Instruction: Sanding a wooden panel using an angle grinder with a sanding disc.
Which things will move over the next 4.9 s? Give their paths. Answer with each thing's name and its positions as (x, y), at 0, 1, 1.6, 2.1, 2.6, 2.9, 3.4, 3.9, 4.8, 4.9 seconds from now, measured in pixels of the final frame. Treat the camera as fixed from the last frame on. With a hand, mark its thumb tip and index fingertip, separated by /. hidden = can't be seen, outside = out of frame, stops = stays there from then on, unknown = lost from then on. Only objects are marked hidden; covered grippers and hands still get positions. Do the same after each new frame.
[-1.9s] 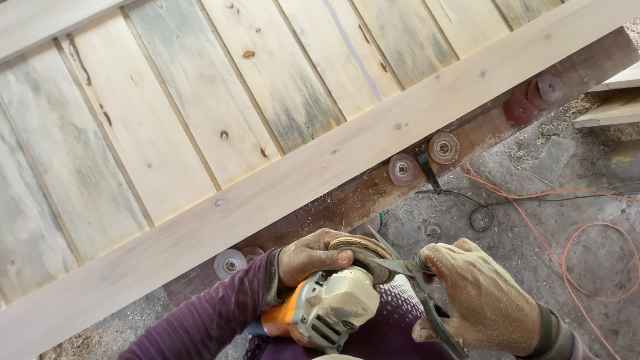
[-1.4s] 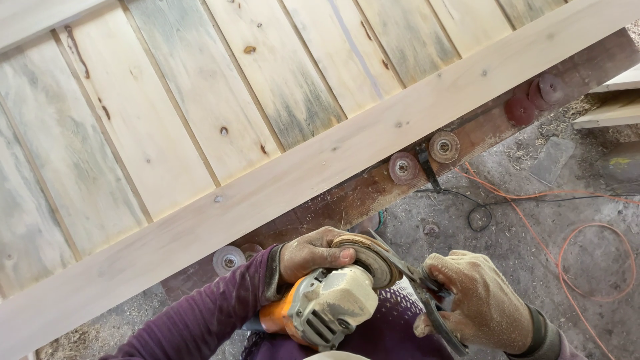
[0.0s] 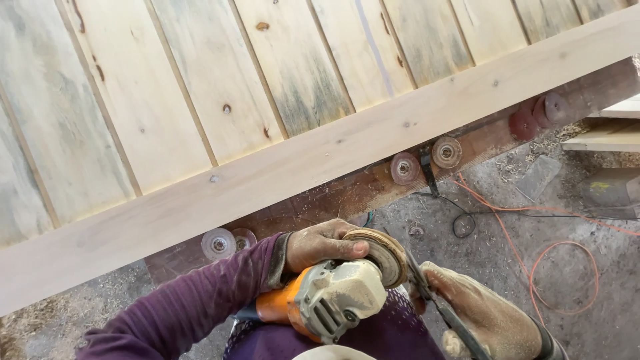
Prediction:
large dark-handled scissors: (426, 290) (427, 296) (427, 293) (437, 288) (439, 284) (438, 280) (429, 287) stops
right hand: (441, 336)/(414, 292) (431, 342)/(416, 300) (430, 340)/(429, 304) (439, 342)/(456, 296) (435, 336)/(461, 293) (434, 329)/(462, 287) (418, 338)/(437, 285) (420, 334)/(442, 298) (424, 342)/(450, 293) (424, 340)/(451, 294)

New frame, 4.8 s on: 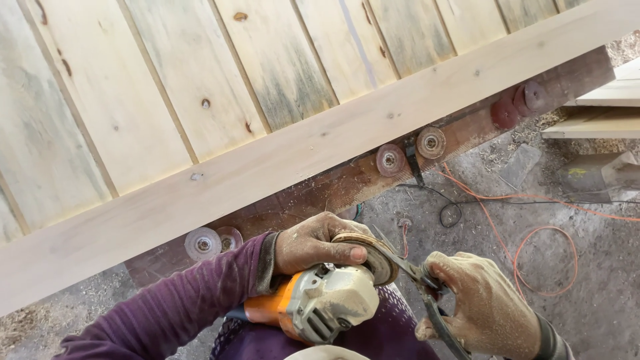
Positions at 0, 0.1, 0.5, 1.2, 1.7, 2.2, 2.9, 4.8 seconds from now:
orange and grey angle grinder with black cord: (318, 302) (317, 302) (317, 301) (316, 302) (311, 305) (293, 311) (256, 308) hidden
large dark-handled scissors: (422, 282) (423, 283) (419, 283) (445, 276) (419, 276) (399, 206) (351, 175) hidden
left hand: (361, 252)/(377, 258) (362, 254)/(377, 260) (363, 257)/(378, 264) (361, 255)/(369, 261) (353, 255)/(367, 259) (331, 259)/(352, 269) (212, 239)/(281, 232) (303, 276)/(301, 275)
right hand: (414, 338)/(439, 289) (414, 337)/(440, 290) (407, 337)/(430, 286) (436, 298)/(439, 283) (411, 317)/(403, 270) (403, 224)/(413, 214) (362, 183)/(361, 168) unknown

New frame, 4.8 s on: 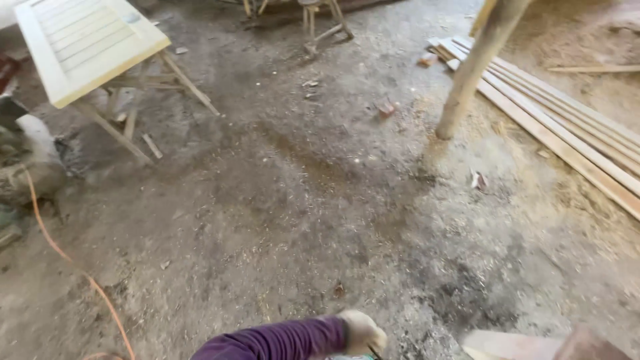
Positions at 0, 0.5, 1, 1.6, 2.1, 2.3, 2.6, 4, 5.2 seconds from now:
orange and grey angle grinder with black cord: hidden hidden outside (527, 264) (514, 248) (514, 251) (518, 274) (517, 303) (607, 291)
left hand: (379, 342)/(374, 335) (341, 265)/(334, 266) (419, 209)/(403, 199) (418, 234)/(411, 207) (417, 235)/(413, 209) (419, 234)/(414, 208) (416, 234)/(412, 207) (466, 255)/(467, 232) (475, 272)/(481, 249)

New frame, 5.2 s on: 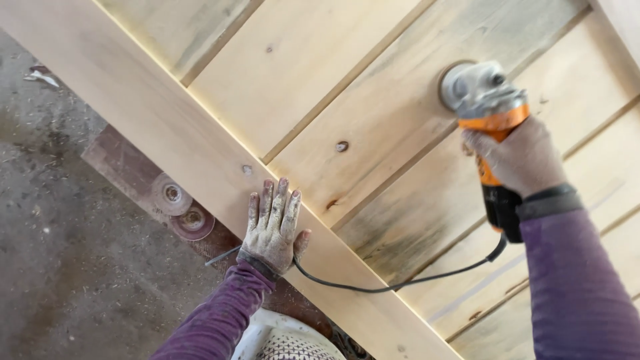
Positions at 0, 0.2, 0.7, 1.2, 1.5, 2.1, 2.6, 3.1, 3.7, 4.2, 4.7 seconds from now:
orange and grey angle grinder with black cord: (491, 110) (417, 153) (371, 182) (502, 61) (432, 85) (335, 179) (481, 41) (331, 165) outside outside outside
left hand: (304, 227)/(293, 190) (304, 230)/(284, 191) (301, 229)/(277, 189) (300, 231)/(279, 190) (300, 231)/(278, 189) (299, 231)/(272, 189) (300, 229)/(273, 187) (298, 222)/(271, 179) (331, 184)/(330, 138) (333, 181)/(331, 134) (337, 182)/(335, 134)
right hand: (468, 131)/(477, 120) (406, 176)/(423, 155) (367, 206)/(384, 186) (472, 93)/(482, 89) (416, 108)/(432, 93) (339, 205)/(357, 179) (446, 78)/(461, 67) (346, 184)/(356, 156) (470, 30)/(488, 18) (511, 21)/(519, 17) outside

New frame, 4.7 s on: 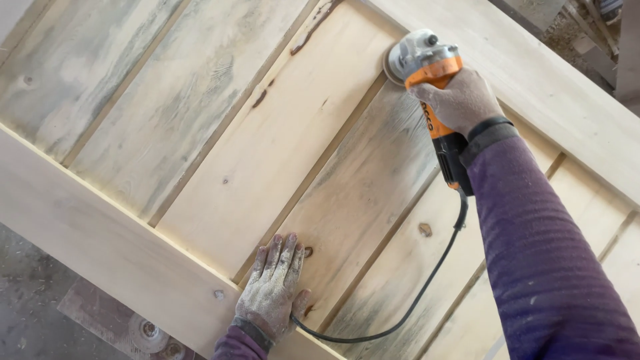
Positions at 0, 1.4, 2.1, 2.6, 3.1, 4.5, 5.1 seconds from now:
orange and grey angle grinder with black cord: (432, 68) (450, 70) (494, 139) (392, 227) (476, 103) (443, 183) (373, 260)
left hand: (306, 290)/(298, 245) (307, 281)/(299, 237) (310, 286)/(302, 241) (306, 287)/(299, 240) (308, 285)/(300, 240) (305, 285)/(299, 240) (321, 314)/(311, 267)
right hand: (416, 92)/(425, 89) (433, 95)/(447, 92) (474, 162)/(482, 155) (400, 249)/(409, 231) (460, 135)/(468, 119) (432, 207)/(440, 188) (384, 294)/(389, 260)

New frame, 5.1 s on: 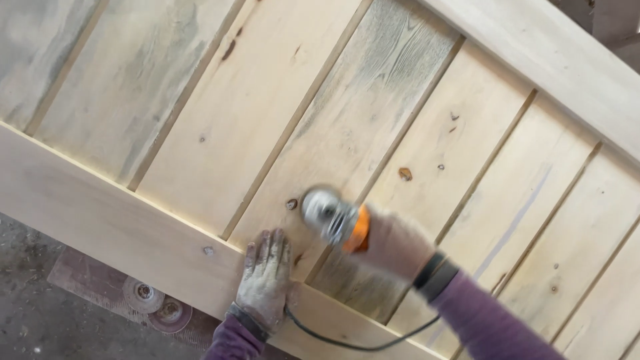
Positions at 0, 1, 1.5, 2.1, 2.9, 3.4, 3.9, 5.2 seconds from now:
orange and grey angle grinder with black cord: (342, 223) (390, 266) (308, 264) (297, 271) (381, 318) (442, 236) (425, 204) (407, 187)
left hand: (296, 283)/(282, 237) (233, 268)/(220, 248) (234, 272)/(213, 253) (237, 274)/(214, 256) (267, 289)/(264, 283) (272, 288)/(269, 280) (268, 289)/(264, 276) (265, 285)/(259, 265)
right hand: (354, 253)/(357, 222) (380, 295)/(394, 271) (307, 295)/(325, 268) (296, 299)/(312, 272) (381, 348)/(397, 320) (430, 262)/(440, 234) (417, 227)/(424, 213) (399, 209)/(406, 194)

